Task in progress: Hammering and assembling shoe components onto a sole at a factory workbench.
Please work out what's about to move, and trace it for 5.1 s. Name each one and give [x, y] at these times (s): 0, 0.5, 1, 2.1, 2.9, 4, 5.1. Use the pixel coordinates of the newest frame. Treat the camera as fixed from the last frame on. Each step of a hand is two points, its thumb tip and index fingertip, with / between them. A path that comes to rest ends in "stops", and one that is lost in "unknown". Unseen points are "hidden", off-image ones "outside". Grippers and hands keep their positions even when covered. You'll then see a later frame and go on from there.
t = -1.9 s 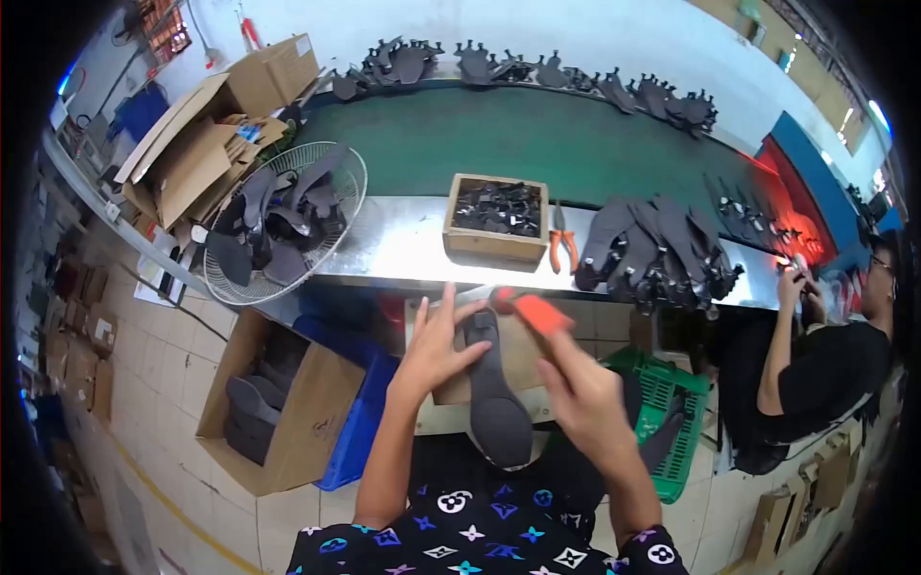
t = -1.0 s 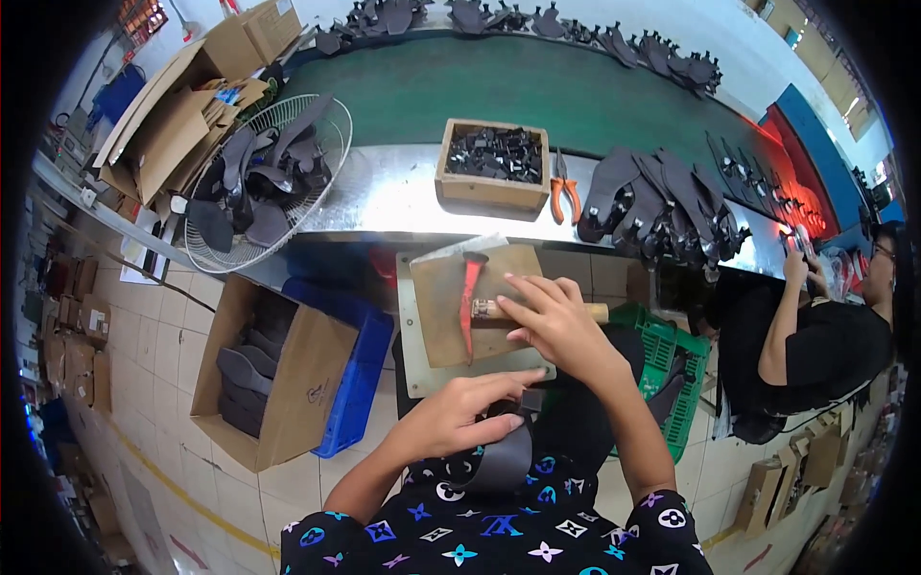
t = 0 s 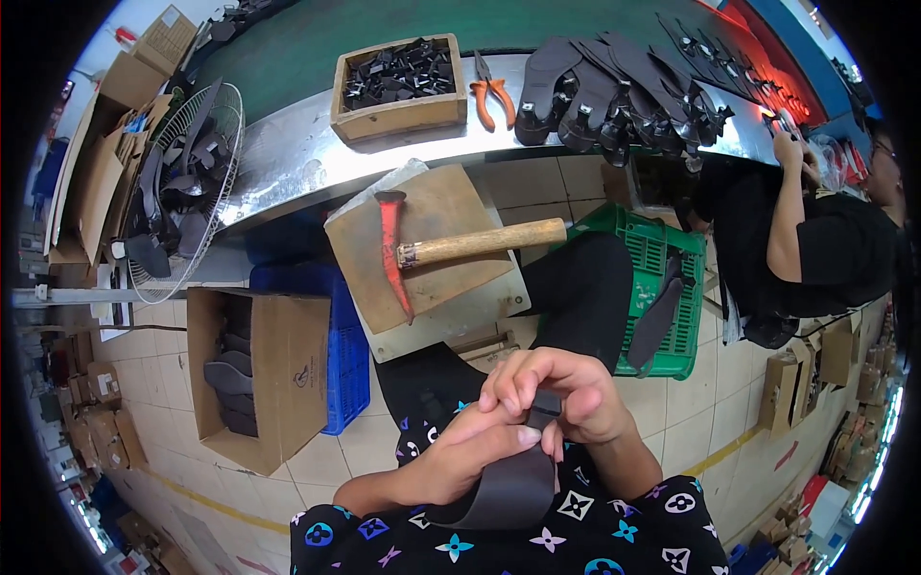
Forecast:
red hammer with wooden handle: [435, 250] [435, 250] [435, 250] [435, 250] [614, 320] [548, 178] [404, 200]
black high-heel shoe sole: [514, 486] [508, 478] [146, 246] [147, 201] stops
black high-heel shoe sole: hidden hidden hidden hidden [421, 279] [434, 328] [445, 302]
left hand: [532, 436]/[551, 441] [517, 394]/[540, 402] [152, 267]/[127, 279] [439, 245]/[379, 173] [416, 228]/[357, 193] [460, 229]/[455, 223] [420, 211]/[405, 191]
right hand: [592, 390]/[518, 407] [572, 372]/[505, 356] [626, 325]/[659, 328] [618, 22]/[620, 40] [593, 336]/[601, 336] [484, 228]/[485, 196] [434, 209]/[421, 192]

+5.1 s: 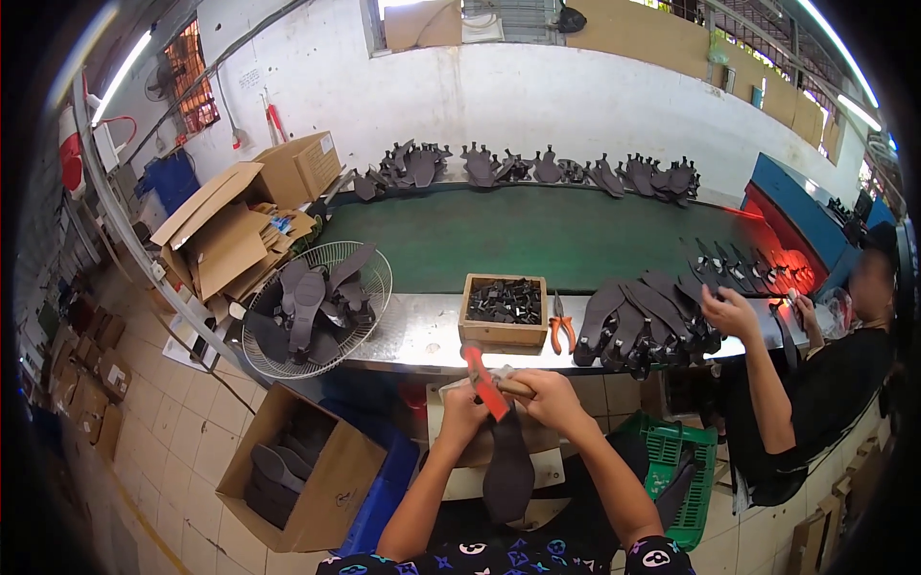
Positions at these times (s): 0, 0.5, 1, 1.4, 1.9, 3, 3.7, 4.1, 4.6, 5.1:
red hammer with wooden handle: [497, 385] [527, 353] [549, 388] [519, 382] [514, 359] [535, 389] [526, 388] [554, 384] [499, 429] [499, 429]
black high-heel shoe sole: [507, 457] [507, 454] [508, 452] [508, 454] [507, 449] [506, 452] [506, 454] [506, 455] [518, 548] outside
small black heel tip: hidden [499, 390] [500, 398] [507, 413] [502, 389] [501, 390] [497, 395] [500, 396] [531, 490] [576, 539]
left hand: [502, 396]/[495, 380] [499, 394]/[498, 384] [500, 406]/[504, 398] [513, 427]/[509, 422] [510, 404]/[501, 381] [503, 402]/[504, 382] [498, 420]/[469, 367] [501, 409]/[502, 387] [531, 508]/[538, 520] [559, 552]/outside
right hand: [513, 395]/[508, 383] [514, 402]/[519, 385] [534, 431]/[533, 408] [513, 422]/[519, 412] [514, 389]/[513, 380] [542, 431]/[547, 388] [539, 435]/[537, 391] [561, 426]/[562, 383] [529, 475]/[515, 457] [578, 555]/[564, 528]

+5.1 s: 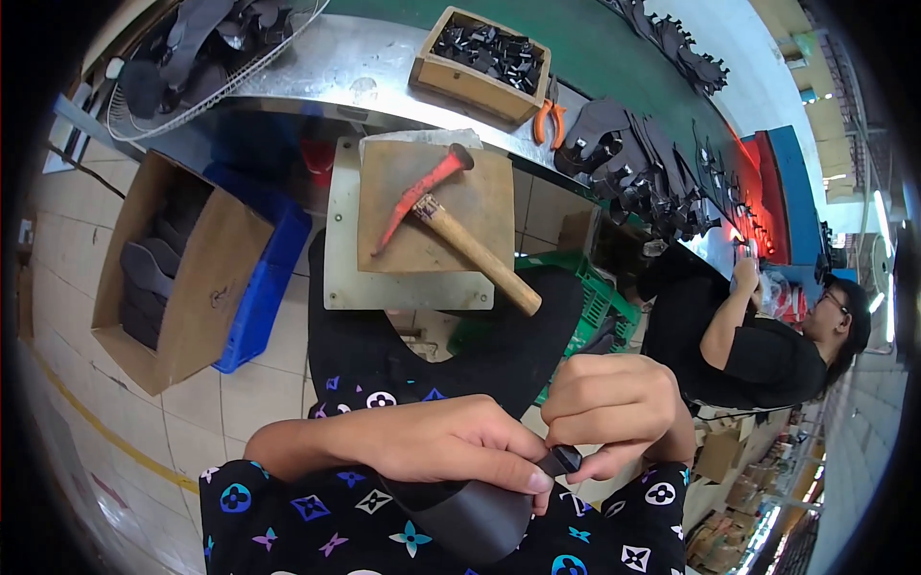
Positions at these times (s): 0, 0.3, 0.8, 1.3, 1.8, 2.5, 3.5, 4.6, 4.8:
red hammer with wooden handle: [449, 230] [449, 230] [449, 230] [601, 216] [658, 278] [499, 186] [465, 243] stops
black high-heel shoe sole: [482, 515] [494, 540] [477, 485] [430, 332] [442, 261] hidden [451, 506] [461, 518] [489, 473]
small black heel tip: [564, 459] [570, 487] [528, 385] [459, 227] [433, 174] hidden [535, 437] [543, 427] hidden
left hand: [547, 483]/[537, 508] [531, 514]/[525, 511] [514, 423]/[524, 433] [461, 256]/[475, 242] [438, 220]/[430, 160] unknown
right hand: [564, 483]/[549, 435] [563, 500]/[560, 455] [487, 284]/[506, 205] [562, 271]/[558, 245] [547, 310]/[558, 299] [488, 233]/[498, 242] [589, 446]/[504, 432] [595, 407]/[499, 423] [605, 439]/[508, 368]

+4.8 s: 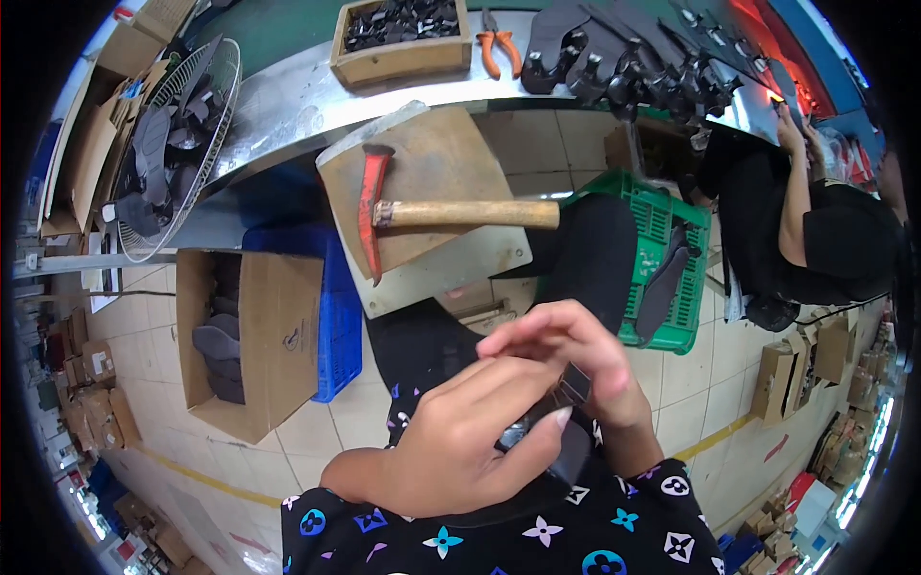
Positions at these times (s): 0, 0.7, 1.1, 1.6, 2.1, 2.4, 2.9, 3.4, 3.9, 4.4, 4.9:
red hammer with wooden handle: [420, 213] [420, 213] [420, 213] [420, 213] [649, 324] [668, 297] [701, 323] [726, 282] [761, 235] [609, 139] [639, 161]
black high-heel shoe sole: [561, 438] [658, 275] [663, 276] stops
black high-heel shoe sole: hidden hidden hidden [341, 237] [420, 224] [412, 213] stops
small black heel tip: hidden hidden hidden hidden hidden hidden [416, 46] [481, 90] [517, 255] [453, 91] [453, 91]
left hand: [557, 426]/[559, 394] [593, 314]/[577, 228] [521, 238]/[489, 158] [336, 201]/[339, 190] [385, 132]/[355, 102] [396, 21]/[390, 21] [425, 28]/[418, 21] [479, 75]/[478, 75] [520, 287]/[519, 257] [451, 261]/[461, 229] [348, 138]/[344, 133]
right hand: [620, 395]/[507, 330] [687, 228]/[697, 225] outside/[666, 8] [467, 219]/[491, 144] [606, 350]/[608, 339] [610, 317]/[601, 328] [621, 309]/[620, 281] [615, 267]/[609, 237] [566, 305]/[555, 234] [497, 252]/[496, 228] [537, 177]/[527, 191]

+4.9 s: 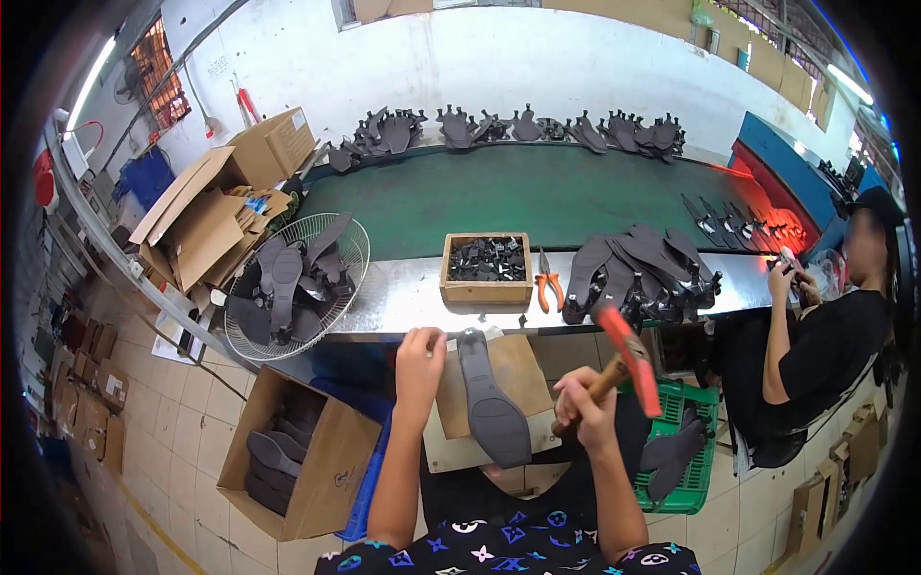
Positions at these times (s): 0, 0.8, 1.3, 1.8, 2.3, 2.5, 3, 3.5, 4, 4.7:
red hammer with wooden handle: [622, 367] [644, 395] [522, 372] [515, 313] [477, 342] [469, 350] [517, 355] [513, 354] [547, 347] [503, 393]
black high-heel shoe sole: [488, 398] [488, 398] [488, 398] [490, 403] [501, 420] [503, 420] [503, 420] [503, 422] [508, 440] [522, 531]
small black heel tip: hidden [529, 352] [506, 404] [480, 340] hidden hidden hidden [478, 360] [494, 383] [533, 464]
left hand: [447, 340]/[444, 336] [523, 360]/[526, 350] [499, 412]/[501, 403] [477, 343]/[469, 332] [484, 363]/[475, 348] [483, 363]/[471, 348] [485, 367]/[482, 354] [483, 390]/[439, 334] [491, 398]/[494, 385] [533, 480]/[547, 497]
right hand: [566, 381]/[559, 390] [587, 407]/[585, 390] [515, 408]/[515, 395] [497, 354]/[494, 346] [490, 358]/[485, 346] [493, 361]/[489, 346] [521, 400]/[521, 359] [527, 386]/[521, 348] [547, 382]/[546, 342] [546, 453]/[507, 457]

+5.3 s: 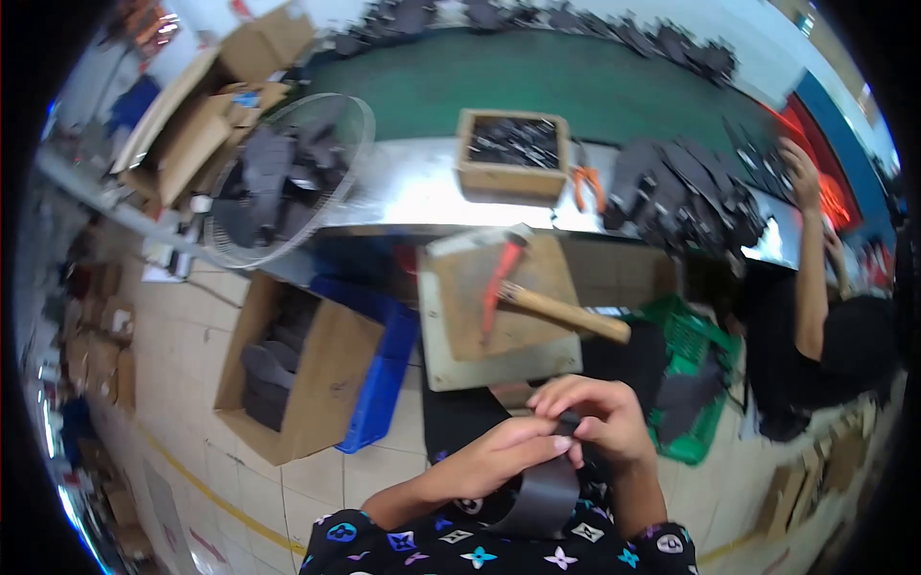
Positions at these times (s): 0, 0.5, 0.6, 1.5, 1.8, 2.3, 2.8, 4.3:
black high-heel shoe sole: [544, 489] [284, 150] stops
black high-heel shoe sole: [627, 180] [627, 180] [644, 189] [491, 333] [409, 309] [399, 470] hidden [435, 330]
left hand: [563, 436]/[573, 453] [244, 214]/[204, 219] [309, 215]/[280, 196] [565, 347]/[530, 263] [458, 312]/[457, 279] [407, 456]/[412, 455] [461, 482]/[465, 487] [409, 283]/[436, 272]
right hand: [582, 429]/[556, 402] [678, 255]/[687, 240] [654, 223]/[667, 217] [596, 349]/[572, 313] [649, 344]/[641, 318] [584, 498]/[583, 492] [616, 541]/[613, 536] [589, 262]/[570, 255]

